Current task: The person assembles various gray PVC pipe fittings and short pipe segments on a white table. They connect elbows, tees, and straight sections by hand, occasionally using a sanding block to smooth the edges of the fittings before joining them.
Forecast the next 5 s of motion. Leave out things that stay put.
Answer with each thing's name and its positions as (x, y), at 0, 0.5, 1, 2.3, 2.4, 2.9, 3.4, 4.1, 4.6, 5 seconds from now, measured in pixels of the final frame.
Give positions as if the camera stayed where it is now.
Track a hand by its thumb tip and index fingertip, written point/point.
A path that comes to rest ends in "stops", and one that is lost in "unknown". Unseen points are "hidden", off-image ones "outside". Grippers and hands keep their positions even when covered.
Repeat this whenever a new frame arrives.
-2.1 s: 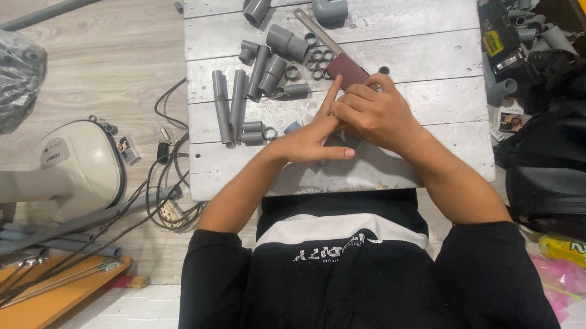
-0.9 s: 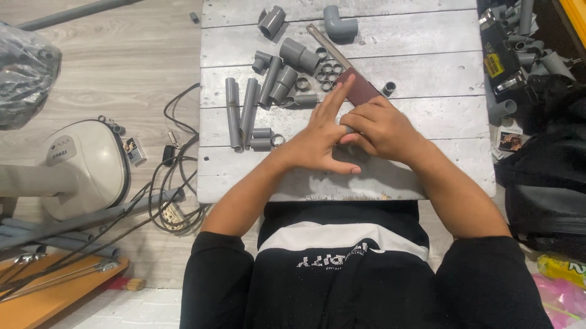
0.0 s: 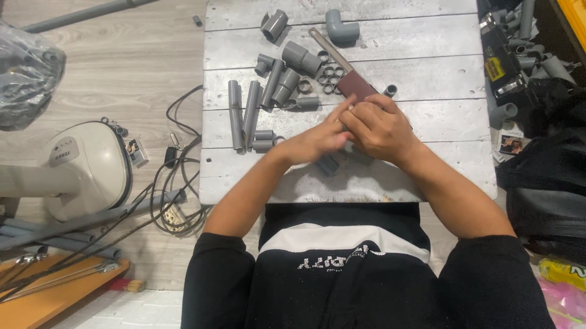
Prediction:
gray PVC tee fitting: hidden (347, 158) (349, 150) hidden hidden (362, 157) (360, 155) (364, 152) (371, 149) (367, 136)
small gray PVC ring: hidden hidden hidden hidden hidden hidden hidden hidden (395, 80) (381, 88)
left hand: (348, 144)/(366, 119) (356, 162)/(376, 126) (366, 169)/(367, 140) (366, 179)/(374, 138) (366, 168)/(346, 138) (357, 168)/(355, 148) (336, 151)/(357, 149) (304, 128)/(352, 122) (361, 173)/(375, 160) (361, 156)/(364, 137)
right hand: (338, 135)/(341, 113) (344, 147)/(341, 144) (345, 137)/(348, 119) (344, 149)/(344, 153) (342, 145)/(345, 144) (338, 140)/(349, 124) (334, 142)/(345, 124) (360, 114)/(369, 103) (392, 83)/(401, 71) (376, 91)/(385, 80)

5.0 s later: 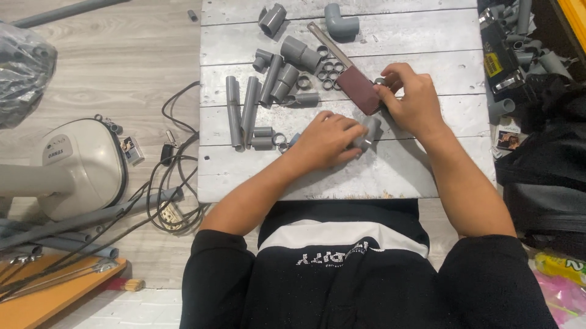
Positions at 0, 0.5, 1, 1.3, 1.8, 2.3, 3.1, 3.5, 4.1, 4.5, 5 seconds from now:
gray PVC tee fitting: (366, 133) (357, 111) (349, 102) (347, 98) (348, 106) (329, 83) (344, 104) (341, 112) (335, 104) (345, 109) (351, 106)
small gray PVC ring: (380, 83) (377, 92) (359, 108) (358, 103) (357, 102) (325, 71) hidden hidden hidden hidden hidden
small gray PVC ring: (391, 87) (391, 87) (391, 87) (391, 87) (390, 88) (390, 89) (370, 98) (364, 108) (352, 131) (346, 144) (338, 159)
left hand: (360, 153)/(363, 133) (352, 125)/(359, 105) (342, 110)/(347, 95) (338, 105)/(345, 90) (338, 105)/(349, 92) (309, 80)/(323, 70) (336, 125)/(332, 93) (333, 131)/(331, 103) (336, 116)/(338, 120) (339, 116)/(348, 126) (334, 106)/(356, 116)
right hand: (375, 86)/(385, 76) (371, 94)/(383, 87) (356, 109)/(358, 109) (357, 108)/(359, 101) (354, 106)/(358, 106) (392, 95)/(388, 86) (365, 104)/(376, 95) (358, 114)/(372, 102) (357, 122)/(355, 98) (353, 131)/(350, 109) (353, 152)/(344, 138)

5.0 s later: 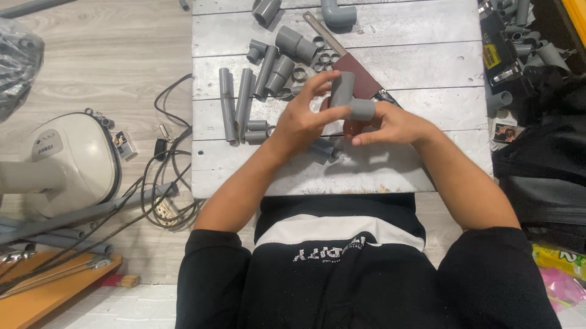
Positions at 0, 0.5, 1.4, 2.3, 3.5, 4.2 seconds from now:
gray PVC tee fitting: (348, 99) (343, 102) (317, 94) (341, 106) (342, 108) (351, 104)
left hand: (331, 99)/(353, 109) (341, 118)/(338, 78) (329, 104)/(333, 80) (337, 123)/(349, 90) (342, 112)/(347, 95) (346, 114)/(353, 101)
right hand: (350, 145)/(341, 131) (347, 136)/(335, 115) (334, 156)/(329, 148) (351, 112)/(354, 107) (348, 112)/(353, 88) (376, 81)/(371, 77)

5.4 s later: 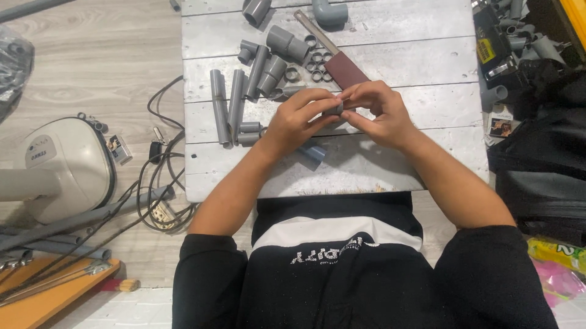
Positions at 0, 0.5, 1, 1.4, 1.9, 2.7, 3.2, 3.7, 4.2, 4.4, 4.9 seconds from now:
gray PVC tee fitting: (331, 109) (336, 109) (336, 108) (334, 113) (325, 111) (333, 100) (337, 110) (341, 92) (339, 87) (349, 107) (344, 103)
left hand: (337, 116)/(340, 100) (341, 114)/(343, 105) (340, 114)/(343, 96) (341, 135)/(344, 79) (333, 123)/(336, 79) (329, 102)/(317, 97) (334, 110)/(333, 89) (335, 117)/(331, 83) (328, 113)/(334, 94) (337, 127)/(343, 109) (337, 116)/(337, 88)
right hand: (342, 114)/(351, 98) (340, 117)/(348, 96) (340, 114)/(346, 95) (337, 115)/(337, 102) (340, 115)/(333, 109) (358, 86)/(358, 91) (338, 143)/(326, 131) (346, 147)/(330, 128) (362, 137)/(329, 109) (367, 149)/(327, 120) (366, 128)/(338, 106)

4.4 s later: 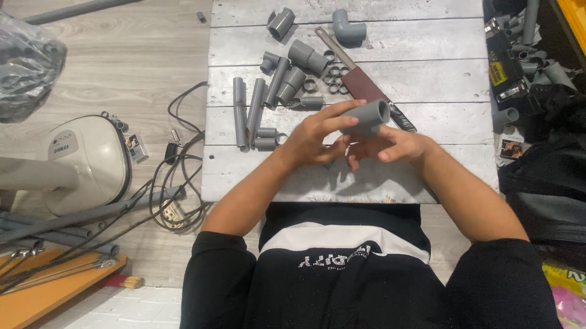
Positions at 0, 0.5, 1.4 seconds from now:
gray PVC tee fitting: (365, 118) (360, 115) (327, 95)
left hand: (352, 136)/(360, 119) (353, 126)/(355, 99) (331, 103)/(320, 94)
right hand: (380, 159)/(342, 130) (379, 139)/(353, 117) (379, 99)/(373, 102)

